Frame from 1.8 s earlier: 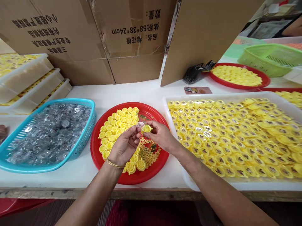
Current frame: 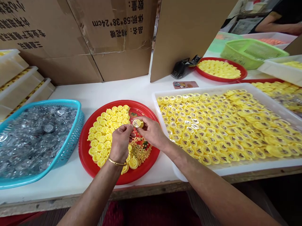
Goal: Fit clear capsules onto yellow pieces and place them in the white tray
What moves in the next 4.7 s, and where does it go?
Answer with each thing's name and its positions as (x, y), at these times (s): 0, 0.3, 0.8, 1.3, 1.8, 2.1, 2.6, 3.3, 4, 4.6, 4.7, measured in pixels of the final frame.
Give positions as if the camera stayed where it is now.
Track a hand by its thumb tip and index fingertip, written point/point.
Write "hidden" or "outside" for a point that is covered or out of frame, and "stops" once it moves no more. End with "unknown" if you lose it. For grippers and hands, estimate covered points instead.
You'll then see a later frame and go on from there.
yellow round plastic piece: (138, 124) (138, 124) (138, 124) (138, 125) (138, 127) (142, 131) (166, 104) hidden hidden hidden hidden
clear capsule: (137, 123) (136, 122) (138, 123) (138, 124) (138, 126) (142, 129) (166, 102) hidden hidden hidden hidden
yellow round plastic piece: hidden hidden hidden hidden hidden hidden hidden hidden (125, 122) (134, 131) (139, 134)
left hand: (134, 125)/(133, 129) (134, 124)/(134, 128) (135, 130)/(140, 119) (140, 131)/(141, 121) (144, 130)/(140, 124) (146, 130)/(138, 121) (134, 134)/(133, 132) (110, 133)/(112, 130) (110, 136)/(115, 134) (134, 131)/(136, 129) (138, 134)/(142, 133)
right hand: (138, 128)/(133, 120) (134, 124)/(132, 120) (136, 123)/(133, 119) (138, 122)/(135, 122) (139, 124)/(138, 117) (141, 129)/(139, 121) (166, 100)/(167, 101) (158, 98)/(158, 97) (125, 125)/(125, 116) (138, 134)/(133, 118) (142, 138)/(137, 121)

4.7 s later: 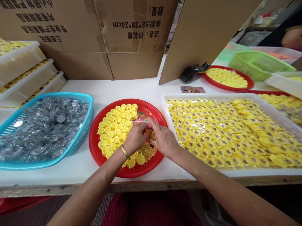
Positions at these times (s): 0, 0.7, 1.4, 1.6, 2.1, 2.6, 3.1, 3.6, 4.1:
clear capsule: hidden hidden hidden hidden hidden (110, 119) (142, 122) (147, 125) (153, 128)
left hand: (148, 132)/(152, 131) (149, 129)/(152, 132) (76, 119)/(79, 118) (80, 121)/(79, 122) (73, 118)/(74, 120) (115, 120)/(112, 117) (144, 123)/(145, 122) (149, 131)/(153, 125) (152, 128)/(149, 123)
right hand: (151, 136)/(148, 119) (153, 136)/(151, 118) (145, 133)/(149, 129) (145, 134)/(149, 132) (145, 133)/(149, 131) (144, 135)/(146, 130) (148, 134)/(148, 130) (149, 134)/(148, 130) (154, 128)/(150, 125)

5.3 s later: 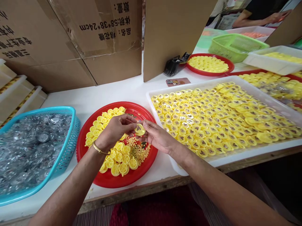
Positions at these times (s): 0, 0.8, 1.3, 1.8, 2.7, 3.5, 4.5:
yellow round plastic piece: (140, 130) (141, 130) (161, 112) (162, 102) hidden hidden hidden
clear capsule: (139, 128) (141, 129) (161, 111) (162, 101) hidden hidden hidden
yellow round plastic piece: hidden hidden hidden hidden (120, 119) (125, 123) (137, 128)
left hand: (139, 125)/(137, 123) (142, 128)/(142, 129) (145, 124)/(141, 117) (137, 133)/(137, 131) (99, 131)/(105, 128) (114, 130)/(119, 127) (135, 125)/(136, 125)
right hand: (142, 123)/(142, 127) (141, 127)/(139, 121) (161, 108)/(158, 110) (163, 97)/(165, 100) (126, 121)/(123, 116) (131, 122)/(127, 118) (142, 129)/(138, 119)

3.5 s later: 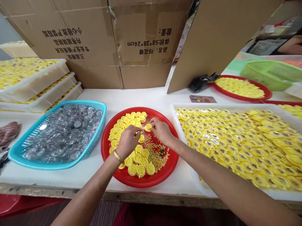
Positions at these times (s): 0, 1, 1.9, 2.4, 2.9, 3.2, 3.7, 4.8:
yellow round plastic piece: (148, 127) (163, 135) (165, 133) (165, 132) (164, 133) (161, 133) (161, 137) hidden
left hand: (140, 131)/(144, 130) (160, 132)/(161, 132) (166, 137)/(164, 132) (160, 129)/(161, 132) (165, 138)/(164, 136) (161, 129)/(161, 132) (134, 124)/(137, 122) (89, 122)/(85, 126)
right hand: (153, 128)/(150, 124) (167, 137)/(165, 127) (170, 136)/(166, 125) (169, 135)/(166, 124) (169, 136)/(164, 126) (167, 136)/(163, 126) (160, 138)/(161, 134) unknown

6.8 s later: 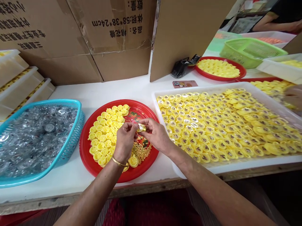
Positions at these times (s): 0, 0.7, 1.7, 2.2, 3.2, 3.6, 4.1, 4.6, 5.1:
yellow round plastic piece: (141, 128) (141, 127) (142, 128) (143, 129) (141, 126) (140, 127) (141, 129) (143, 130) (181, 103)
clear capsule: (140, 127) (141, 126) (142, 126) (142, 126) (141, 125) (140, 126) (141, 128) (143, 129) (181, 101)
left hand: (139, 124)/(137, 127) (141, 122)/(138, 125) (142, 123)/(141, 123) (143, 124)/(142, 131) (145, 128)/(140, 134) (139, 125)/(139, 130) (145, 128)/(139, 137) (142, 125)/(142, 133) (129, 128)/(133, 132)
right hand: (138, 131)/(139, 123) (139, 131)/(138, 120) (139, 130)/(138, 118) (144, 126)/(142, 117) (143, 123)/(142, 122) (145, 118)/(140, 122) (141, 124)/(140, 125) (142, 127)/(139, 124) (182, 98)/(181, 100)

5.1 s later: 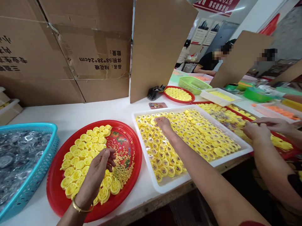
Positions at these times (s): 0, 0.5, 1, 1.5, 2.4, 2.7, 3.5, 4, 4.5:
yellow round plastic piece: hidden hidden (105, 133) (108, 134) (116, 151) (118, 146) (117, 143) (121, 140) (121, 140)
clear capsule: hidden hidden hidden hidden hidden (28, 154) (81, 149) (113, 146) (113, 147)
left hand: (110, 149)/(114, 152) (109, 152)/(114, 156) (104, 156)/(107, 159) (94, 162)/(97, 164) (39, 155)/(44, 152) (32, 154)/(31, 158) (108, 151)/(114, 141) (115, 149)/(118, 143) (116, 148)/(116, 148)
right hand: (155, 118)/(156, 119) (151, 117)/(153, 119) (113, 134)/(109, 130) (109, 136)/(108, 131) (115, 150)/(114, 146) (118, 150)/(114, 144) (119, 145)/(116, 139) (121, 143)/(119, 138) (119, 143)/(120, 137)

